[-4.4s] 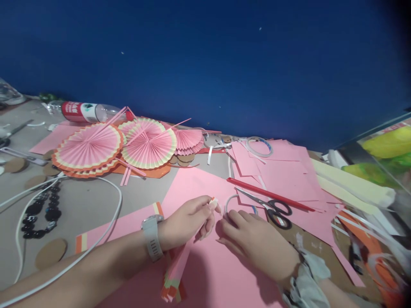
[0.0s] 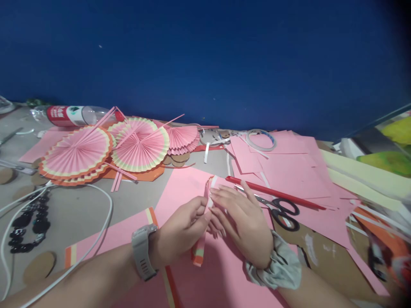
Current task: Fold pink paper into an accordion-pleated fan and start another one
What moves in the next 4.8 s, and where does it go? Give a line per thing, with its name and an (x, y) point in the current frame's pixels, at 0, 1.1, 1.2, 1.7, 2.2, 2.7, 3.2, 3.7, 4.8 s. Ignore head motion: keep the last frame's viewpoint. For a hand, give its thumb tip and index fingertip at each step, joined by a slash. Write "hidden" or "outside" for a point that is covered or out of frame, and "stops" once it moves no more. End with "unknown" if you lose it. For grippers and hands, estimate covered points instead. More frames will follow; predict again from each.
pleated pink paper with orange and yellow edges: (204, 221) (202, 226) (201, 226) (202, 229) (205, 230) (208, 217) (193, 199) (202, 205) (195, 202)
white tape backing strip: (211, 193) (208, 198) (208, 198) (208, 201) (210, 203) (252, 183) hidden hidden hidden
left hand: (216, 210)/(215, 219) (209, 223)/(213, 228) (210, 224)/(213, 227) (207, 228)/(207, 233) (210, 231)/(211, 234) (211, 213)/(217, 219) (200, 193)/(204, 185) (211, 204)/(215, 182) (189, 182)/(203, 187)
right hand: (217, 208)/(211, 198) (218, 216)/(209, 203) (217, 217)/(209, 203) (216, 218)/(208, 205) (220, 217)/(210, 208) (267, 185)/(256, 187) (243, 189)/(259, 164) (212, 220)/(202, 210) (217, 236)/(216, 213)

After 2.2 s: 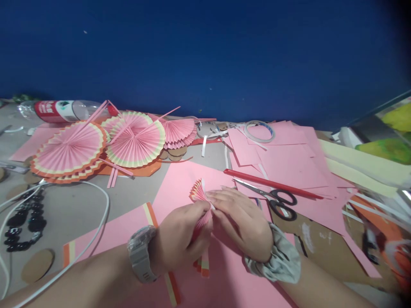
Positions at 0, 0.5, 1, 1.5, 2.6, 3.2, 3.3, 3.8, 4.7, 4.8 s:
pleated pink paper with orange and yellow edges: (202, 222) (204, 211) (190, 193) (198, 198) (191, 196) (183, 185) (182, 183) (183, 184) (206, 185) (207, 186)
white tape backing strip: (207, 196) (249, 175) hidden hidden hidden hidden hidden hidden hidden hidden
left hand: (207, 223)/(209, 227) (208, 206)/(214, 212) (197, 186)/(201, 179) (208, 197)/(211, 175) (185, 176)/(200, 181) (181, 170)/(192, 172) (179, 168)/(191, 169) (183, 171)/(190, 181) (208, 191)/(211, 214) (209, 192)/(211, 220)
right hand: (217, 210)/(206, 201) (264, 176)/(253, 179) (240, 181)/(256, 155) (209, 213)/(199, 203) (214, 229)/(212, 206) (211, 208)/(218, 173) (202, 220)/(218, 170) (215, 196)/(221, 174) (221, 196)/(228, 172) (220, 195)/(226, 172)

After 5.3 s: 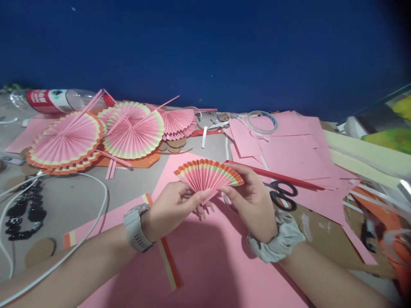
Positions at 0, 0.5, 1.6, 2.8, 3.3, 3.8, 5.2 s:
pleated pink paper with orange and yellow edges: (208, 179) (214, 190) (218, 196) (213, 197) (214, 198) (209, 200) (207, 202)
left hand: (215, 189)/(214, 213) (219, 201)/(214, 220) (217, 208)/(202, 217) (211, 199)/(197, 216) (211, 201)/(190, 214) (210, 198)/(205, 206) (212, 192)/(201, 206)
right hand: (219, 185)/(226, 164) (221, 186)/(219, 184) (219, 194)/(223, 193) (219, 190)/(223, 192) (223, 189)/(220, 192) (219, 194)/(218, 198) (220, 193)/(222, 201)

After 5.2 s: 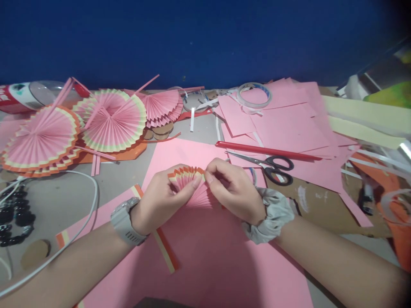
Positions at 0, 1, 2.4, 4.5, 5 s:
pleated pink paper with orange and yellow edges: (196, 186) (185, 185) (164, 173) (167, 159) (160, 182)
left hand: (200, 175)/(189, 191) (184, 162)/(187, 180) (144, 144)/(164, 140) (144, 136)/(156, 138) (142, 136)/(151, 138)
right hand: (210, 176)/(212, 182) (209, 171)/(214, 180) (190, 195)/(195, 160) (206, 171)/(202, 166) (202, 207)/(198, 207)

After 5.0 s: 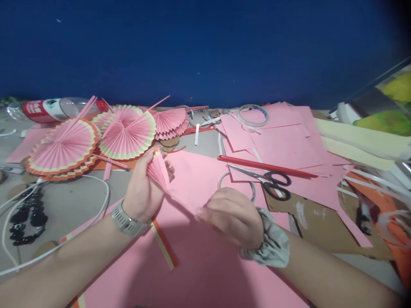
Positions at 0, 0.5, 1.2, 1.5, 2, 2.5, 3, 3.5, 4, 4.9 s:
pleated pink paper with orange and yellow edges: (168, 190) (176, 186) (172, 190) (172, 191) (174, 197) (180, 203) (181, 207) (185, 203) (182, 209) (186, 180)
left hand: (155, 149)/(163, 151) (173, 157)/(181, 157) (163, 156)/(166, 157) (161, 156)/(162, 160) (168, 157)/(174, 163) (188, 168)/(198, 177) (197, 178)/(202, 189) (202, 185)/(203, 205) (201, 183)/(195, 200) (188, 170)/(199, 169)
right hand: (205, 216)/(202, 216) (199, 205)/(203, 220) (193, 223)/(200, 234) (191, 224)/(197, 234) (191, 223)/(188, 221) (202, 205)/(202, 201) (199, 199)/(200, 195) (194, 203)/(195, 199) (195, 223)/(191, 224) (210, 191)/(210, 185)

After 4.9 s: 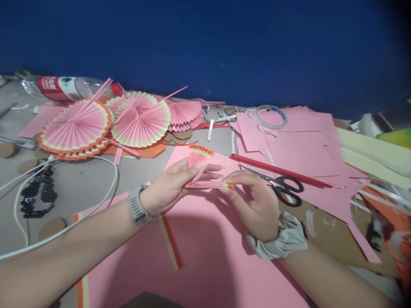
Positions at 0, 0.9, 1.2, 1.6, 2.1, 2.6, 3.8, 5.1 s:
pleated pink paper with orange and yellow edges: (200, 174) (208, 170) (209, 172) (209, 171) (208, 171) (211, 171) (216, 184) (219, 193)
left hand: (205, 164)/(215, 164) (213, 172)/(213, 192) (215, 175)/(212, 195) (216, 177)/(210, 192) (216, 179)/(207, 197) (218, 187)/(203, 194) (218, 198)/(205, 210) (222, 188)/(215, 208)
right hand: (224, 188)/(226, 182) (220, 183)/(222, 175) (221, 183)/(225, 175) (222, 183)/(227, 174) (222, 183)/(224, 168) (227, 178)/(230, 163) (221, 189)/(229, 158) (214, 200)/(216, 196)

